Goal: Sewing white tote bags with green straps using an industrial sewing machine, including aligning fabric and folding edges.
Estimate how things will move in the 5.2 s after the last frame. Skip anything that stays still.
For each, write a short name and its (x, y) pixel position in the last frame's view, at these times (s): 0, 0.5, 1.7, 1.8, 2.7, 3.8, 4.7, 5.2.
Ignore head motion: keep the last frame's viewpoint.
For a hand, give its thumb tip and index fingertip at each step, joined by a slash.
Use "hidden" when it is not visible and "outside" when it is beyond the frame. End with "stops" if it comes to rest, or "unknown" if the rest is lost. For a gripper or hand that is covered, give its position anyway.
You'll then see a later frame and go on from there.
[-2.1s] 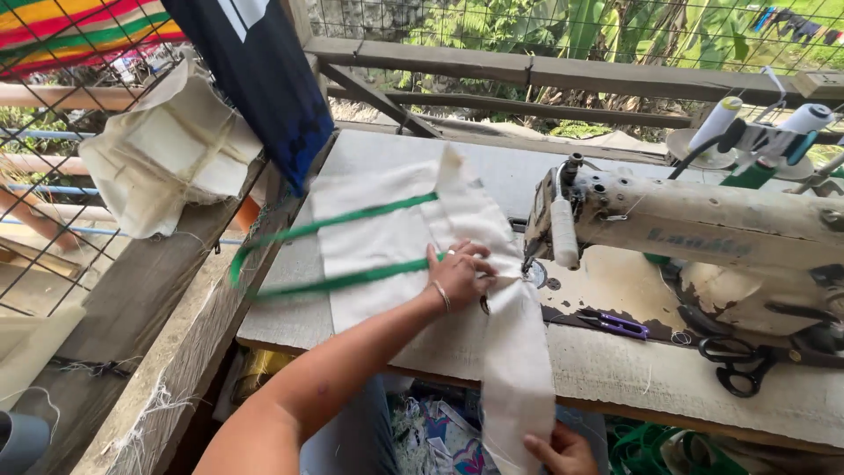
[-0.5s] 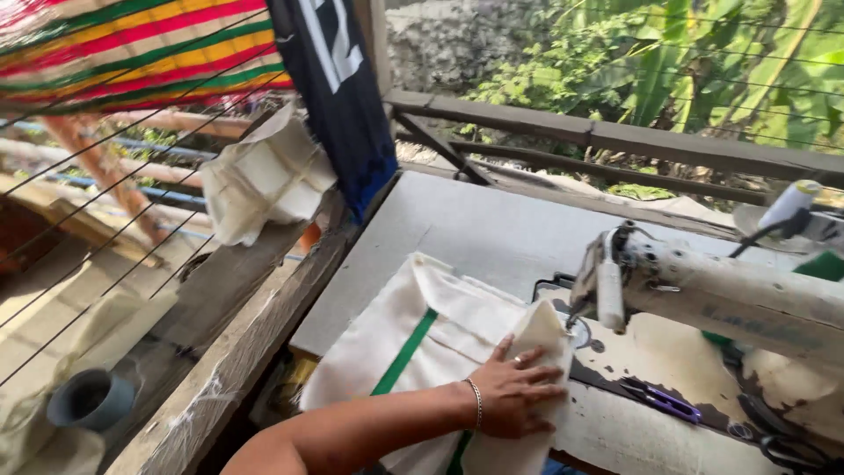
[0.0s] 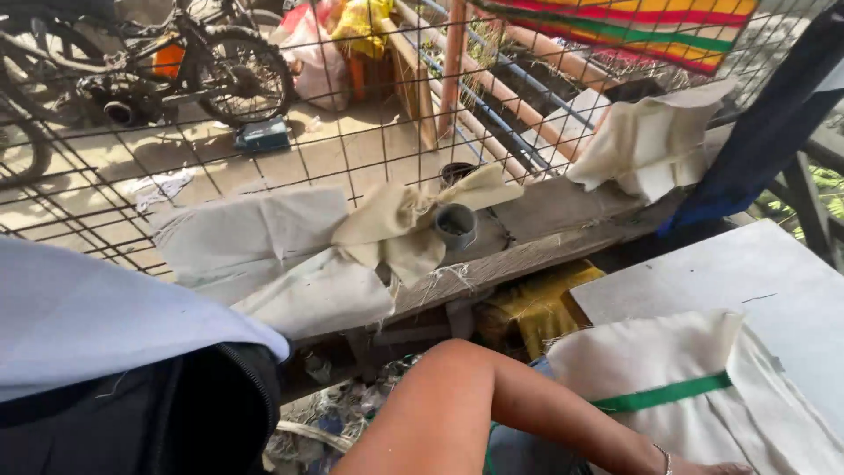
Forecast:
white tote bag panel with gusset and green strap: (681, 440) (666, 455) (715, 474) (714, 471) outside outside outside outside

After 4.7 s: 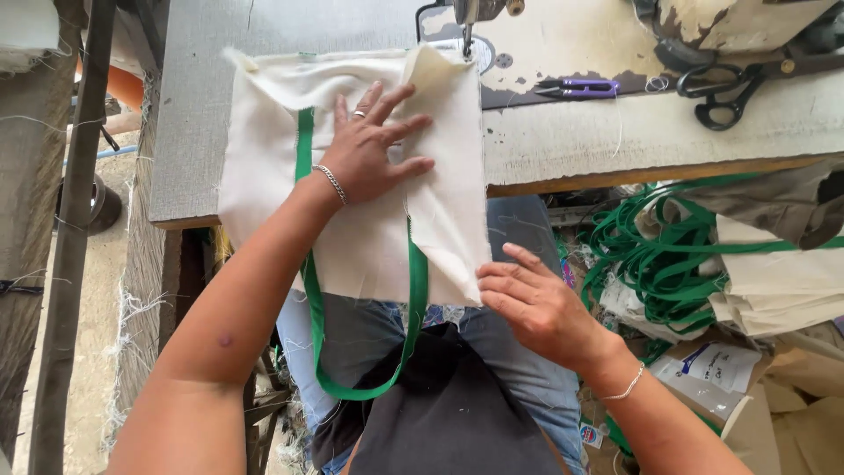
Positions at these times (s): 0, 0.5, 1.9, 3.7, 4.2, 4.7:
white tote bag panel with gusset and green strap: (356, 178) (354, 170) (349, 42) outside outside outside
left hand: (431, 163)/(431, 122) (428, 165)/(423, 118) (421, 27)/outside (448, 83)/(457, 60) (441, 83)/(455, 57) (439, 94)/(458, 63)
right hand: (496, 294)/(481, 299) (491, 295)/(481, 297) (469, 128)/(464, 125) unknown

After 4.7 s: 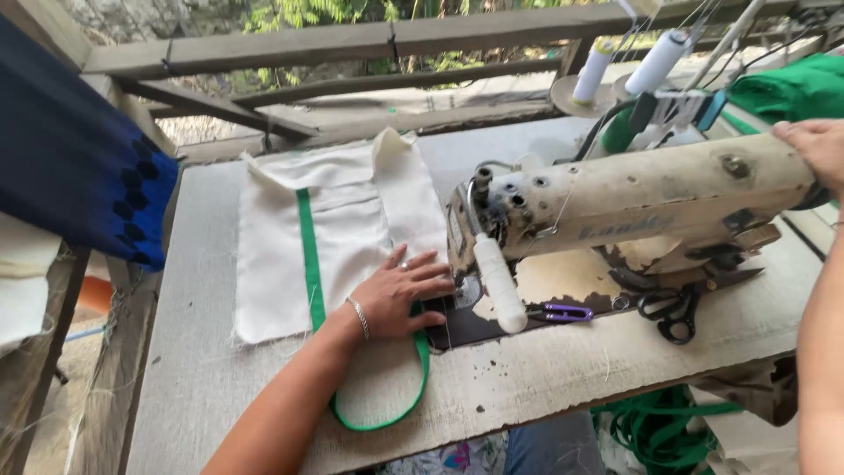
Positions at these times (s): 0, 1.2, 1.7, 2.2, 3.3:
white tote bag panel with gusset and green strap: (343, 237) (326, 291) (312, 298) (232, 352) (232, 344)
purple thread snips: (561, 313) (561, 313) (561, 313) (561, 313) (445, 335)
left hand: (445, 322)/(455, 289) (450, 357)/(453, 301) (453, 377)/(448, 316) (364, 435)/(365, 366) (351, 405)/(344, 406)
right hand: (772, 121)/(775, 134) (817, 190)/(804, 192) unknown

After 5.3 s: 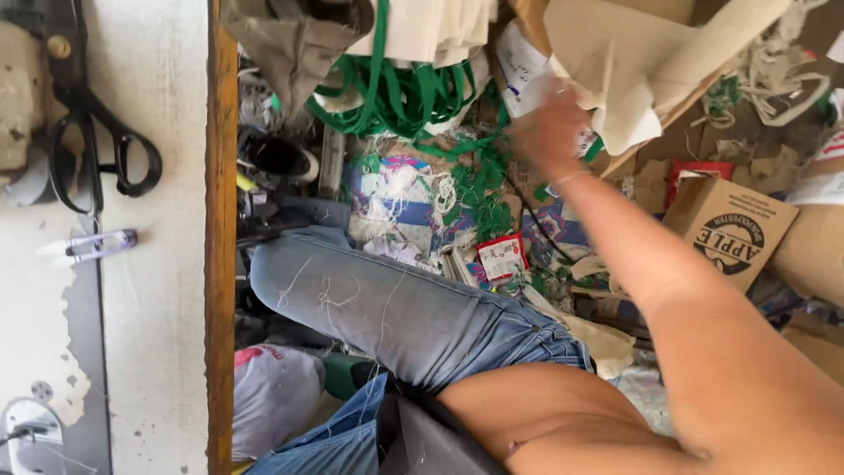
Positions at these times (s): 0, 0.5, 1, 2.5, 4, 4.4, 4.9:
flat white fabric panel with green strap: (622, 112) (632, 33) outside outside outside outside outside
right hand: (512, 134)/(555, 77) (704, 6)/(701, 20) outside outside (31, 452)/(3, 446) outside outside

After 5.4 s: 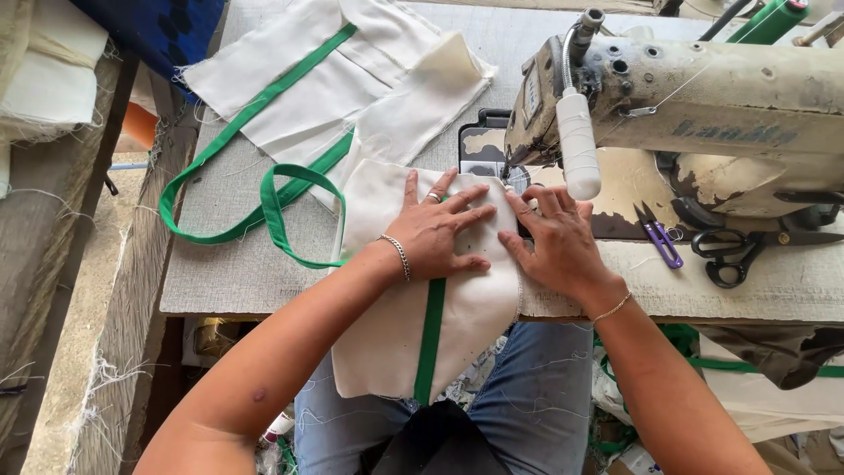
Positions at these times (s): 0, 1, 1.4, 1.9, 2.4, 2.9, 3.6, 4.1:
white tote bag panel with gusset and green strap: (343, 79) (323, 53) outside (266, 299) (324, 264) (402, 326) (359, 303) (354, 315)
flat white fabric panel with green strap: (429, 281) (425, 278) (421, 292) (511, 251) stops
left hand: (489, 267)/(496, 208) (352, 80)/(344, 67) outside (115, 365)/(131, 321) (332, 94)/(321, 104) (507, 214)/(507, 204) (366, 159)/(369, 164) (450, 182)/(470, 190)
right hand: (500, 235)/(506, 198) (505, 231)/(511, 184) (467, 263)/(481, 211) (337, 322)/(375, 292) (488, 431)/(479, 436) (510, 353)/(509, 365) (482, 371)/(492, 389) (491, 367)/(490, 378)

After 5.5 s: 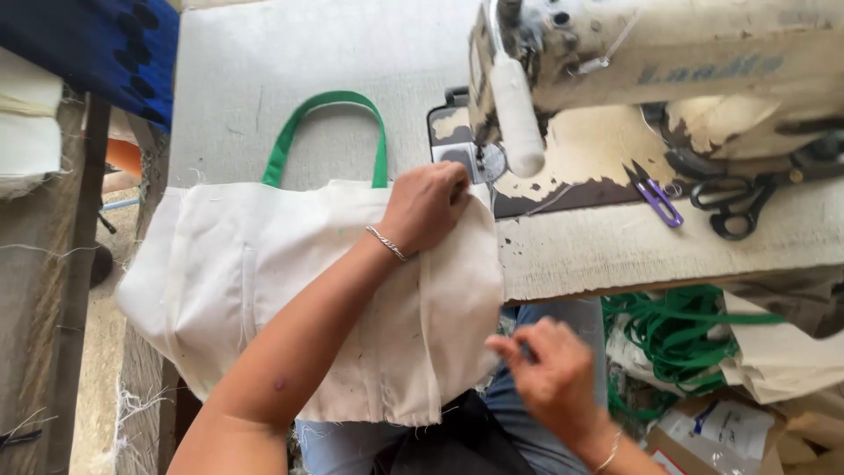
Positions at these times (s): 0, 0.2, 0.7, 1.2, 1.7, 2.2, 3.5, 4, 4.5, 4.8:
white tote bag panel with gusset and green strap: (316, 297) (315, 296) (312, 293) (316, 289) (321, 281) (339, 280) (358, 289) (366, 303) (375, 308) (377, 306)
flat white fabric panel with green strap: (346, 189) (347, 188) (346, 188) (348, 182) (352, 170) (360, 173) hidden hidden hidden hidden
left hand: (461, 194)/(457, 194) (464, 197)/(460, 190) (460, 196)/(464, 187) (463, 185)/(471, 182) (466, 171)/(473, 167) (500, 288)/(495, 231) (453, 425)/(471, 419) (463, 430)/(485, 411) (483, 435)/(478, 435) (487, 440)/(478, 437)
right hand: (492, 346)/(517, 353) (470, 233)/(479, 210) (475, 237)/(487, 205) (474, 224)/(485, 195) (478, 205)/(486, 178) (725, 162)/(780, 135) (483, 380)/(480, 367) (467, 388)/(471, 370) (477, 410)/(478, 398) (481, 422)/(482, 415)

